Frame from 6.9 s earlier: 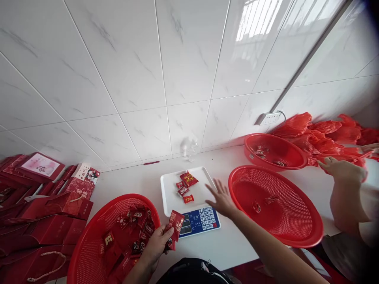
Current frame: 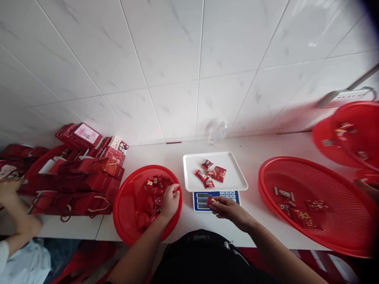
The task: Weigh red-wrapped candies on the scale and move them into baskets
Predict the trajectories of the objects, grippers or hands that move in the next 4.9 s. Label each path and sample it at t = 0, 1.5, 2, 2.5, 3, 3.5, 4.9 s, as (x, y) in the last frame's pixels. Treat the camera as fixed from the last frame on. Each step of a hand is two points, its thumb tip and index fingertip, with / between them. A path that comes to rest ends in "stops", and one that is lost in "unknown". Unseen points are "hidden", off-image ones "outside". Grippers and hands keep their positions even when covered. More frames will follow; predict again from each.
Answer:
small red and black candy: (176, 190) (201, 196) (213, 180) hidden hidden hidden hidden
left hand: (176, 192)/(178, 186) (200, 196)/(200, 189) unknown
right hand: (213, 201)/(209, 202) (203, 195)/(200, 196) (214, 180)/(213, 181) (195, 210)/(189, 198) (211, 210)/(206, 202) (212, 206)/(208, 200) (201, 183)/(198, 172)

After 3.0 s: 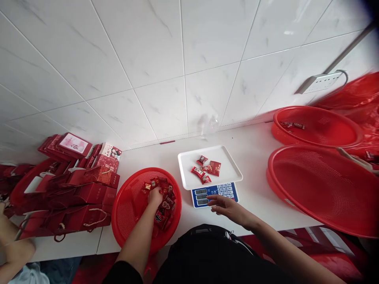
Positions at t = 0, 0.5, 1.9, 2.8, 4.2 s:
few red-wrapped candies: (201, 174) (201, 174) (202, 173) (256, 153) hidden
left hand: (161, 194)/(161, 191) (192, 174)/(194, 173) (160, 243)/(164, 221) (172, 199)/(170, 189) (174, 198)/(173, 183)
right hand: (211, 207)/(205, 199) (211, 202)/(207, 197) (198, 180)/(195, 170) (256, 154)/(253, 152) (257, 162)/(266, 153)

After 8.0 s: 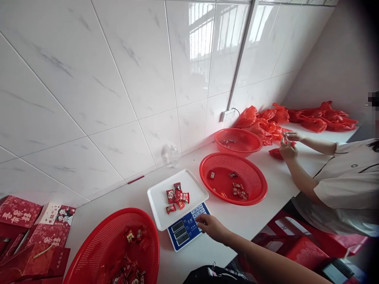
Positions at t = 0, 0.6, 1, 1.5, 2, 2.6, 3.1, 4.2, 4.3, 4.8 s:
right hand: (198, 225)/(195, 225) (191, 226)/(187, 225) (179, 224)/(172, 220) (176, 221)/(170, 213) (175, 201)/(175, 191) (195, 205)/(193, 203) (185, 223)/(184, 220) (183, 239)/(182, 239) (184, 240)/(184, 239) (186, 242)/(185, 240)

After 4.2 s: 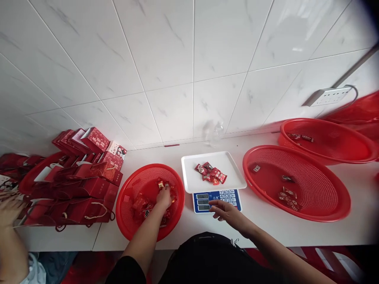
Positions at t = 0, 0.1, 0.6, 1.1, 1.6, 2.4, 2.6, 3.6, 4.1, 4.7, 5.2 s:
large red perforated basket: (296, 183) (296, 183) (296, 183) (296, 183) (296, 183) (296, 183) (296, 183) (296, 183) (296, 183) (296, 183) (315, 191)
small gold and red candy: (161, 185) (161, 185) (161, 185) (161, 185) (160, 182) (158, 178) (158, 177) hidden hidden hidden hidden
left hand: (173, 197)/(171, 189) (173, 197)/(172, 192) (172, 197)/(172, 195) (165, 191)/(166, 194) (167, 192)/(164, 181) unknown
right hand: (211, 206)/(208, 206) (212, 207)/(210, 206) (213, 210)/(210, 208) (216, 212)/(213, 210) (215, 212)/(211, 210) (215, 214)/(211, 211) (216, 214)/(212, 210) (221, 212)/(218, 209) (219, 214)/(217, 211) (232, 207)/(228, 202) (272, 198)/(270, 189)

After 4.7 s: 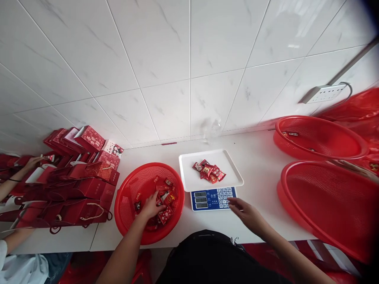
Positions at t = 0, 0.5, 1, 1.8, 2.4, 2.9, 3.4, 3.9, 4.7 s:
large red perforated basket: (335, 211) (310, 188) (280, 167) stops
handful of red-wrapped candies: (209, 171) (209, 171) (209, 171) (205, 167) (205, 168) (198, 165) (206, 160) (261, 163) (273, 173)
left hand: (164, 205)/(158, 190) (156, 199)/(154, 190) (185, 209)/(181, 189) (178, 225)/(178, 205) (184, 218)/(180, 202) (177, 230)/(175, 211) (178, 221)/(173, 203) (162, 216)/(155, 195) (164, 183)/(163, 180)
right hand: (230, 204)/(226, 200) (269, 195)/(267, 186) (238, 174)/(241, 165) (209, 159)/(208, 163) (224, 163)/(227, 155) (198, 169)/(196, 165) (204, 159)/(205, 160) (258, 161)/(265, 157) (216, 182)/(213, 179)

